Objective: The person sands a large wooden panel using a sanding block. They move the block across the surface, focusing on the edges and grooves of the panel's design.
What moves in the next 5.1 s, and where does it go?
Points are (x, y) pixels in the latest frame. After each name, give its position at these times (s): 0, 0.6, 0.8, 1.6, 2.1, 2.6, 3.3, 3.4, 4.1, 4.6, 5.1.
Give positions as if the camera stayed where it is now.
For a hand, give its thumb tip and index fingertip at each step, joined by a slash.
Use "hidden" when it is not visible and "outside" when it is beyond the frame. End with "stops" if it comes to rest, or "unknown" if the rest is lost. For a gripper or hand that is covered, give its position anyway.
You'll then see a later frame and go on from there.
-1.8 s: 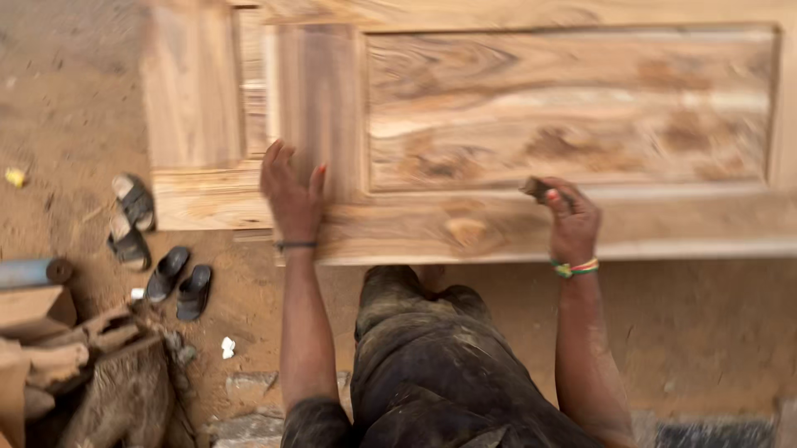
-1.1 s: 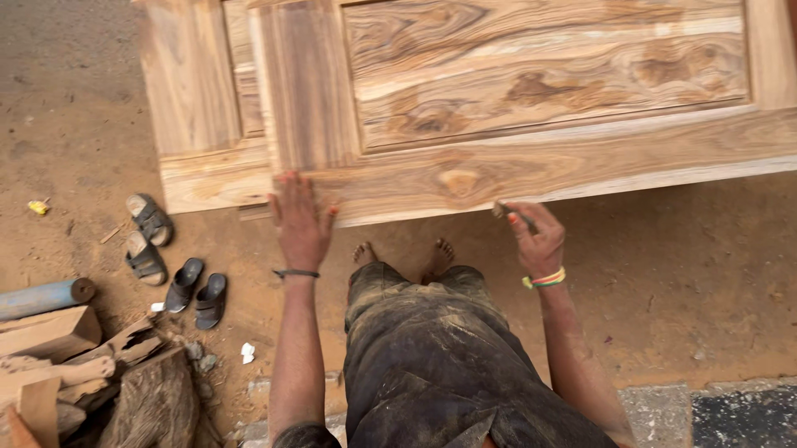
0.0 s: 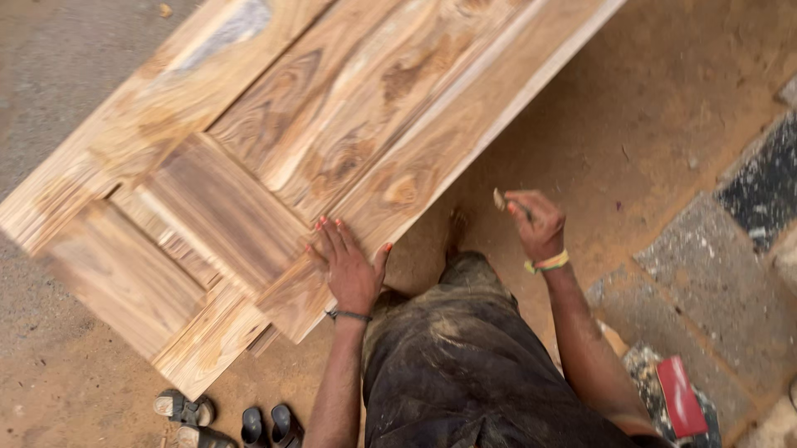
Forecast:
small flat metal scraper: (511, 204) (549, 101) (517, 139) (508, 105) (459, 168) (494, 134) (504, 98) (491, 115) (542, 80) (499, 163) outside
left hand: (387, 243)/(336, 220) (425, 173)/(381, 156) (431, 172)/(389, 156) (415, 188)/(393, 156) (416, 191)/(396, 156) (418, 188)/(398, 157) (421, 189)/(399, 158) (420, 188)/(397, 157) (435, 194)/(412, 164) (459, 184)/(430, 151) (529, 81)/(496, 61)
right hand: (512, 204)/(511, 196) (555, 110)/(549, 97) (514, 146)/(505, 133) (510, 103)/(507, 97) (462, 169)/(456, 167) (506, 135)/(491, 119) (505, 94)/(502, 90) (494, 113)/(488, 113) (543, 81)/(543, 80) (501, 161)/(498, 159) outside

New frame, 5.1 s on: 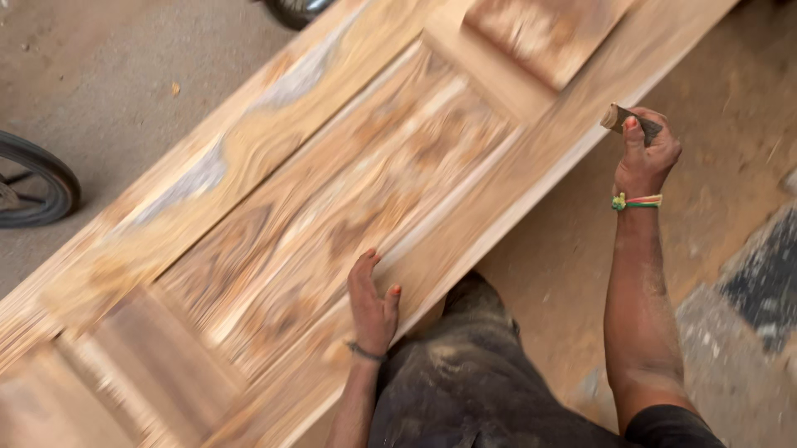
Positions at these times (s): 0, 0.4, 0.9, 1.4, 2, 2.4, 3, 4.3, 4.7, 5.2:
small flat metal scraper: (628, 122) outside outside (524, 23) (451, 96) (475, 55) (443, 14) (394, 33) (381, 71) (384, 38)
square stained wooden board with putty: (550, 17) (550, 17) (550, 17) (447, 60) (327, 134) (323, 138) (284, 182) (279, 207) stops
left hand: (399, 283)/(376, 253) (509, 143)/(476, 125) (528, 100)/(493, 91) (507, 164)/(463, 129) (462, 187)/(424, 166) (443, 133)/(415, 113) (390, 148)/(362, 133) (347, 90)/(334, 97) (324, 70)/(315, 75) (327, 69)/(321, 76)
right hand: (630, 119)/(632, 116) outside outside (525, 8)/(526, 12) (453, 85)/(449, 86) (485, 41)/(480, 43) (448, 5)/(446, 5) (393, 34)/(389, 36) (389, 68)/(379, 72) (385, 36)/(384, 45)

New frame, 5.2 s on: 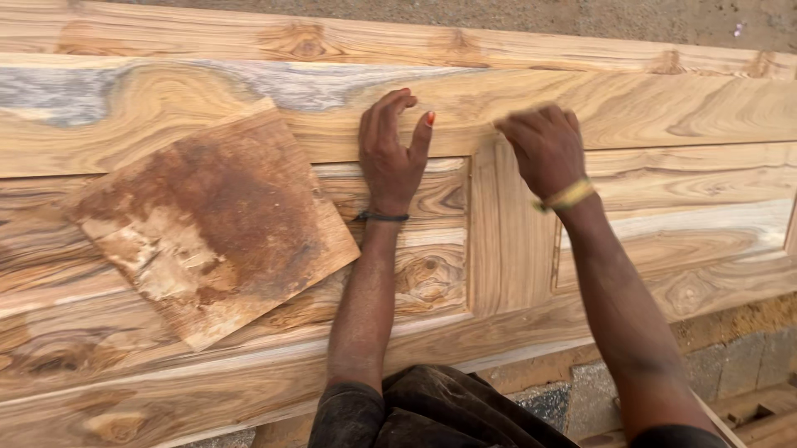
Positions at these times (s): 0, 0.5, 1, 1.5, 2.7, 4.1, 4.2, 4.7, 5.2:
small flat metal scraper: (503, 126) (518, 142) (513, 166) (531, 161) (465, 135) (543, 181) (547, 183) (538, 153) (560, 141)
left hand: (432, 112)/(412, 97) (438, 110)/(420, 100) (434, 118)/(419, 110) (430, 123)/(416, 114) (425, 119)/(409, 114) (442, 123)/(418, 113) stops
right hand: (506, 127)/(495, 130) (518, 144)/(505, 141) (515, 175)/(506, 165) (539, 176)/(529, 164) (477, 140)/(462, 141) (554, 186)/(543, 169) (559, 185)/(546, 173) (546, 161)/(540, 152) (575, 142)/(571, 134)

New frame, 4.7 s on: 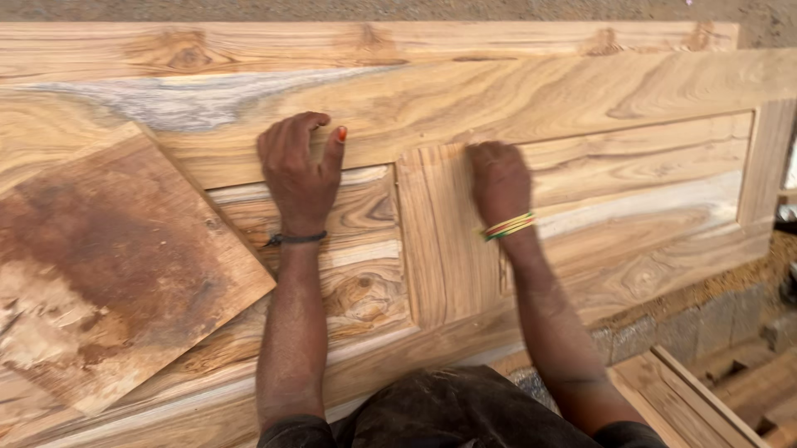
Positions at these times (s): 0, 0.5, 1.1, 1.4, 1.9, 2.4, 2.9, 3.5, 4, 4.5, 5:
small flat metal scraper: (473, 152) (494, 138) (511, 137) (486, 149) (503, 129) (438, 198) (408, 158) (486, 207) (505, 148) (495, 148) (491, 157)
right hand: (481, 160)/(475, 150) (509, 137)/(504, 129) (518, 137)/(507, 136) (495, 148)/(481, 146) (509, 123)/(501, 125) (448, 198)/(440, 194) (416, 153)/(408, 155) (493, 209)/(487, 201) (508, 150)/(508, 144) (492, 154)/(494, 144) (493, 161)/(490, 152)

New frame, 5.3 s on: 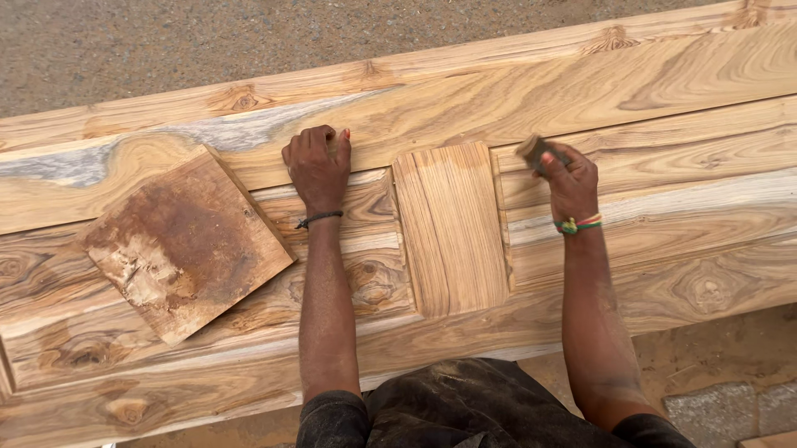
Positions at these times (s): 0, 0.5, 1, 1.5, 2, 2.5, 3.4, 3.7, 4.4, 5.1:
small flat metal scraper: (539, 153) (441, 138) (442, 179) (444, 115) (473, 130) (447, 171) (399, 139) (402, 174) (417, 165) (413, 146)
left hand: (346, 131)/(330, 134) (333, 132)/(321, 133) (335, 138)/(324, 139) (330, 135)/(323, 136) (337, 138)/(331, 138) (331, 131)/(322, 134) (320, 129)/(317, 134) (325, 130)/(318, 132) (324, 131)/(309, 132) (321, 123)/(302, 132)
right hand: (545, 155)/(539, 146) (448, 145)/(441, 127) (452, 174)/(448, 171) (447, 117)/(440, 111) (475, 126)/(469, 126) (453, 179)/(448, 174) (408, 136)/(394, 129) (413, 173)/(398, 164) (425, 155)/(406, 156) (415, 142)/(409, 151)

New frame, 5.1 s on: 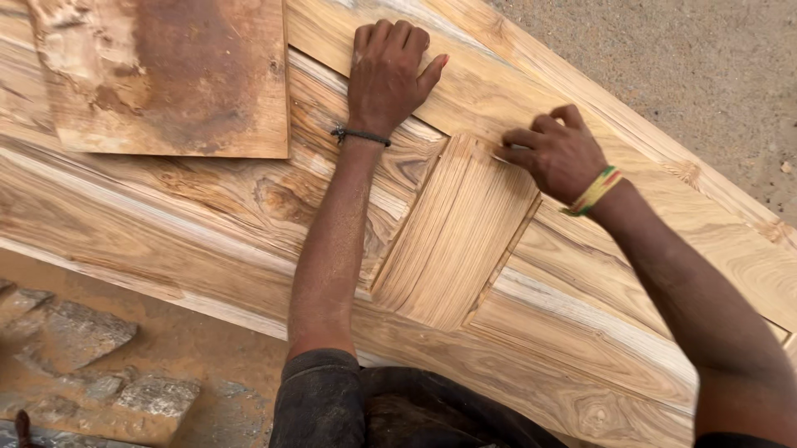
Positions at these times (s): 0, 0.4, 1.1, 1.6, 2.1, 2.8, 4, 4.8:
small flat metal scraper: (506, 156) (539, 147) (464, 160) (516, 104) (478, 157) (483, 78) (440, 248) (10, 10)
left hand: (445, 57)/(419, 48) (457, 69)/(426, 54) (429, 43)/(402, 31) (433, 21)/(408, 13) (431, 13)/(406, 10) (427, 15)/(403, 15) (434, 18)/(410, 12) (57, 179)/outside
right hand: (513, 155)/(496, 155) (559, 149)/(537, 144) (478, 162)/(461, 160) (522, 103)/(506, 103) (487, 153)/(478, 158) (484, 78)/(486, 81) (434, 254)/(431, 243) (20, 15)/outside

